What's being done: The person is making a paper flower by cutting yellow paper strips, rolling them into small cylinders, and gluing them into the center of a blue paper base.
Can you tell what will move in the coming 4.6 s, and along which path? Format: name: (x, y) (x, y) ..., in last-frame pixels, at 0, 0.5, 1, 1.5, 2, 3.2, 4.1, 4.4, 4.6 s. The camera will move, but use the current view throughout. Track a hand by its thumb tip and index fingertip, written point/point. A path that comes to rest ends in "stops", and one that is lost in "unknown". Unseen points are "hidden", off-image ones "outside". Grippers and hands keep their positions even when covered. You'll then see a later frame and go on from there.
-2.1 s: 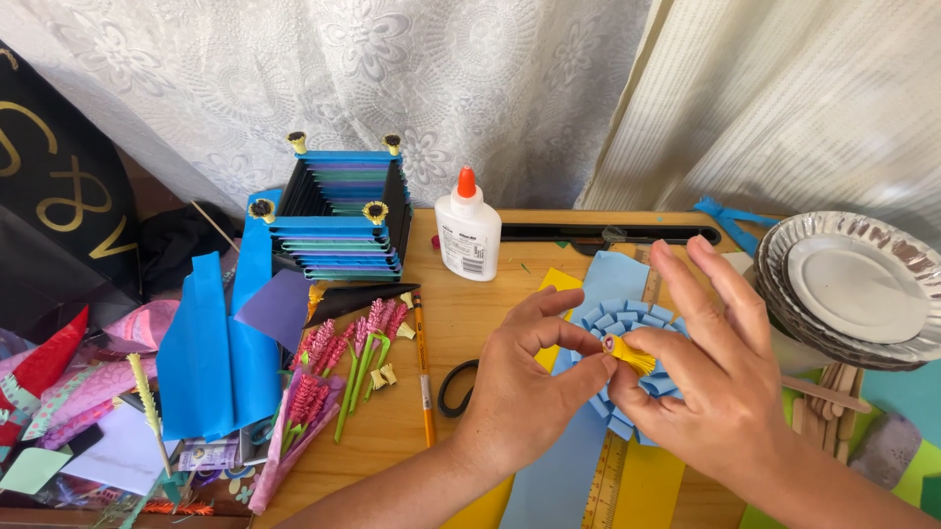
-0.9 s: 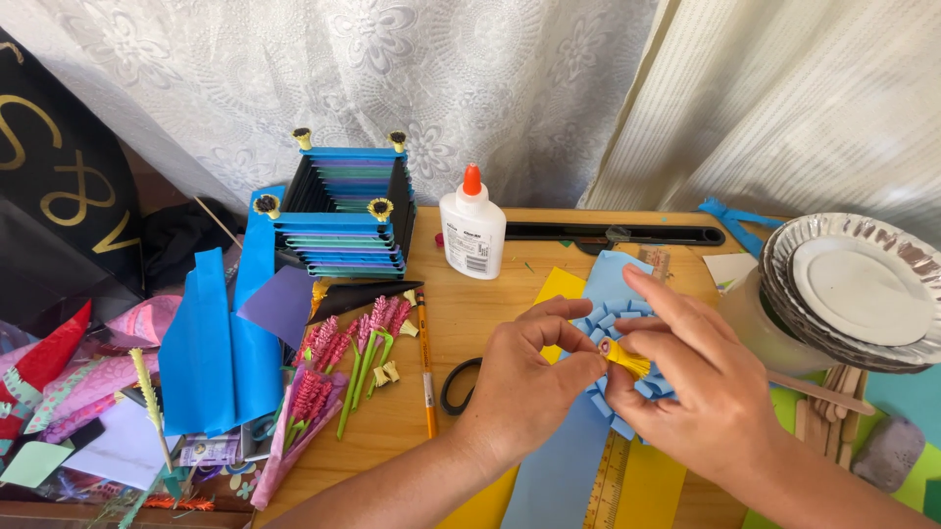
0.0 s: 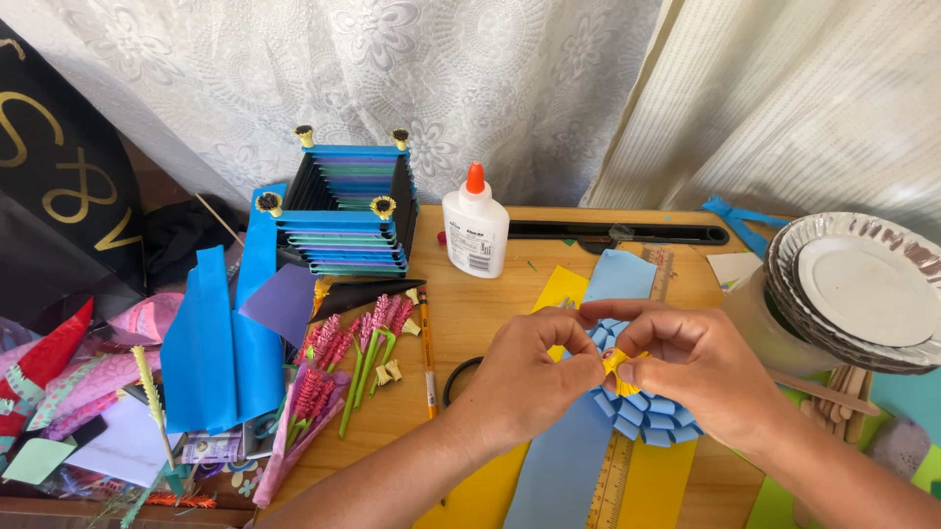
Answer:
yellow fringed paper roll: (620, 369) (621, 369) (626, 368) (632, 369) (628, 378) (627, 353) (655, 333) (648, 336) (642, 340)
small yellow paper scrap: hidden hidden hidden hidden (601, 358) (612, 341) (538, 318) (521, 312) (511, 309)
left hand: (595, 363)/(588, 376) (594, 365)/(588, 378) (590, 365)/(587, 377) (587, 366)/(585, 374) (579, 347)/(578, 354) (611, 349)/(611, 342) (470, 317)/(484, 307) (485, 305)/(515, 289) (504, 313)/(516, 305)
right hand: (623, 378)/(624, 378) (620, 370)/(617, 370) (628, 366)/(625, 370) (634, 362)/(626, 366) (625, 385)/(626, 383) (641, 366)/(637, 343) (658, 340)/(655, 318) (651, 343)/(645, 322) (645, 348)/(640, 326)

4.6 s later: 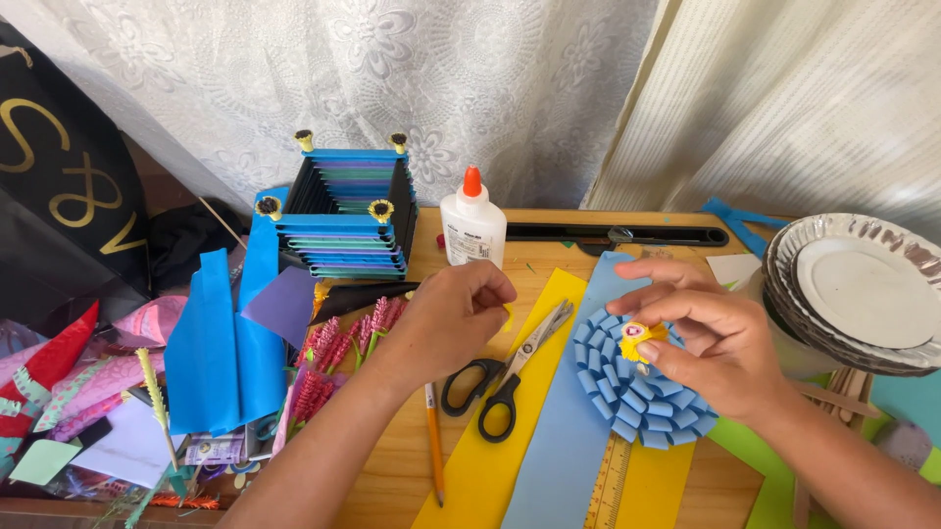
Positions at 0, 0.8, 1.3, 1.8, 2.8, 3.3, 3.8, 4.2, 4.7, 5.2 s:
yellow fringed paper roll: (640, 339) (636, 340) (654, 326) (660, 322) (657, 307) (660, 319) (657, 329) (651, 329) (657, 330) (654, 323)
black-handled scissors: (510, 372) (510, 372) (528, 352) (524, 348) (601, 335) (597, 340) stops
left hand: (502, 313)/(514, 305) (493, 306)/(503, 298) (490, 388)/(495, 374) (484, 378)/(507, 341) (563, 407)/(591, 316) (555, 405)/(588, 311) (560, 413)/(597, 316) (556, 408)/(596, 323) (557, 409)/(597, 326) (563, 408)/(603, 334)
right hand: (643, 347)/(637, 326) (638, 346)/(630, 326) (661, 327)/(646, 310) (670, 324)/(654, 311) (660, 315)/(664, 299) (661, 338)/(655, 306) (653, 344)/(649, 324) (676, 361)/(648, 323) (671, 359)/(653, 324) (669, 326)/(642, 318)

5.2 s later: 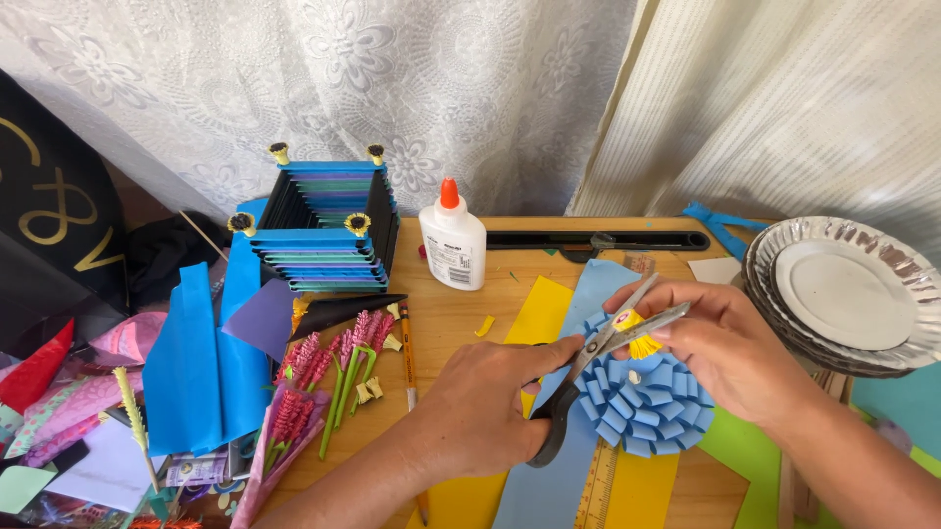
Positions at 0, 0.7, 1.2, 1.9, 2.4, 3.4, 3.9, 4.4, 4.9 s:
yellow fringed paper roll: (635, 331) (615, 300) (621, 303) (638, 320) (649, 326) (651, 322) (645, 328) stops
black-handled scissors: (587, 353) (565, 316) (571, 328) (596, 351) (605, 360) stops
left hand: (546, 420)/(586, 343) (510, 324)/(541, 283) (533, 397)/(569, 314) (571, 434)/(618, 359) (581, 441)/(607, 348) (594, 444)/(613, 351) (587, 450)/(602, 343) (590, 442)/(612, 345) (590, 449)/(615, 346)
right hand: (650, 334)/(623, 326) (670, 273)/(624, 273) (662, 310)/(631, 261) (633, 333)/(649, 323) (645, 333)/(657, 329) (649, 335)/(665, 328) (645, 346)/(666, 336) (645, 345)/(659, 339) (643, 348)/(658, 349)

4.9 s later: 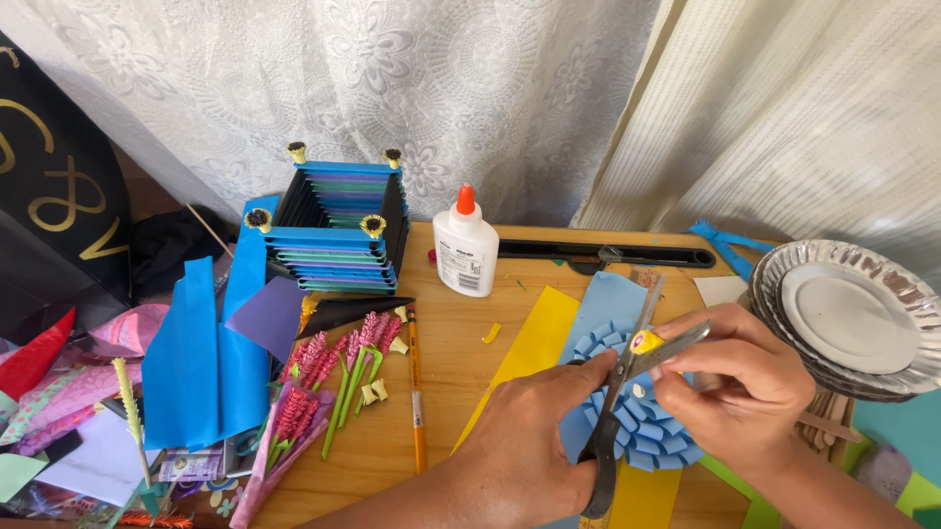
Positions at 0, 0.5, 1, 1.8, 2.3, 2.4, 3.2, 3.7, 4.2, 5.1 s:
left hand: (598, 458)/(626, 356) (599, 460)/(623, 371) (590, 451)/(618, 360) (603, 456)/(591, 408) (595, 450)/(617, 359) (599, 447)/(610, 393) (607, 457)/(628, 343) (613, 457)/(630, 358) (615, 458)/(615, 401) (609, 450)/(623, 356)

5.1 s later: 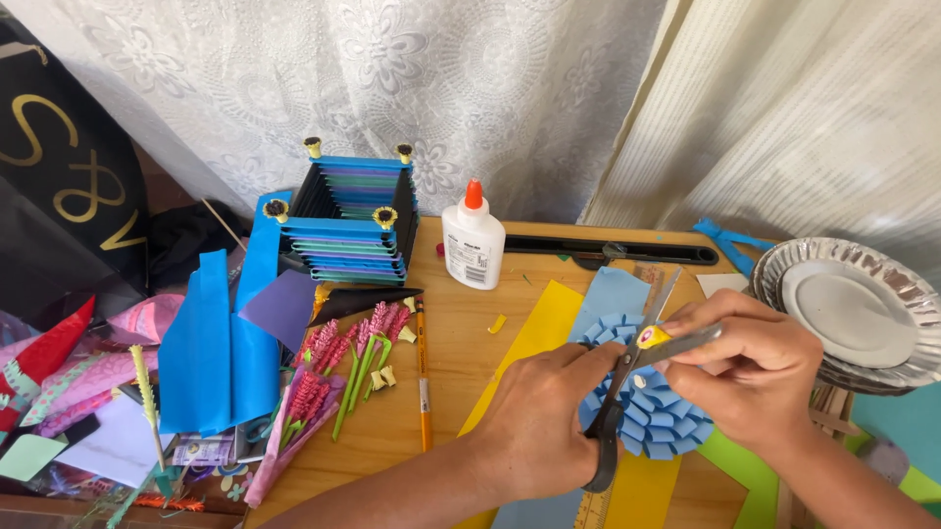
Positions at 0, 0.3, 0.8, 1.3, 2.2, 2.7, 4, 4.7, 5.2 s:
yellow fringed paper roll: (654, 338) (648, 343) (655, 337) (652, 338) (634, 341) (634, 342) (646, 326) stops
left hand: (610, 438)/(624, 348) (621, 455)/(626, 362) (609, 447)/(599, 405) (614, 444)/(598, 404) (620, 450)/(616, 344) (619, 451)/(618, 347) (601, 427)/(618, 339) (601, 413)/(617, 330) (588, 404)/(614, 333)
right hand: (654, 361)/(676, 358) (651, 362)/(670, 367) (657, 358)/(676, 353) (654, 355)/(677, 358) (643, 359)/(651, 364) (642, 360)/(646, 360) (645, 352)/(664, 345) (648, 353)/(668, 345) (661, 344)/(668, 338)

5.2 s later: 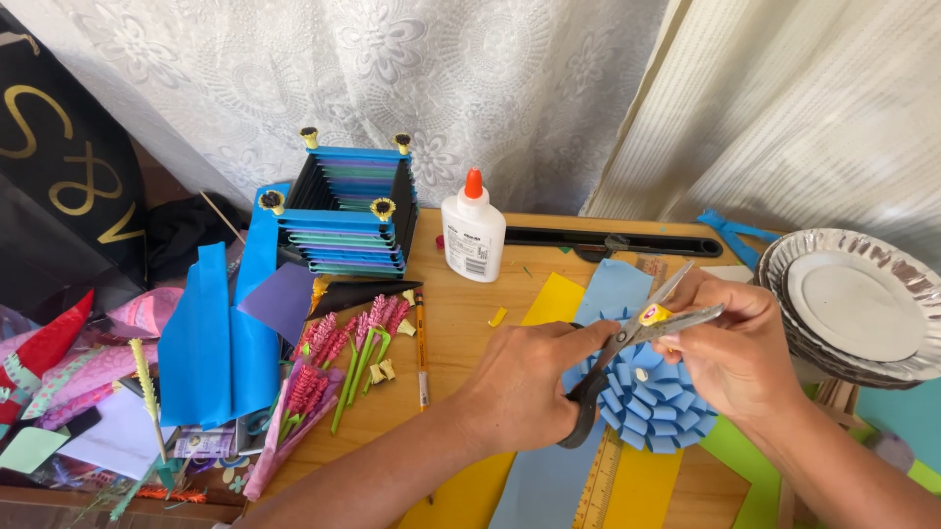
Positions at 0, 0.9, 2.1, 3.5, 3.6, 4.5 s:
left hand: (589, 395)/(617, 323) (599, 417)/(621, 338) (598, 417)/(604, 354) (603, 435)/(637, 376) (603, 438)/(640, 345) (596, 425)/(607, 314)
right hand: (665, 334)/(672, 328) (643, 349)/(667, 339) (663, 335)/(665, 287) (640, 358)/(650, 321) (647, 352)/(666, 320) (655, 349)/(662, 325)

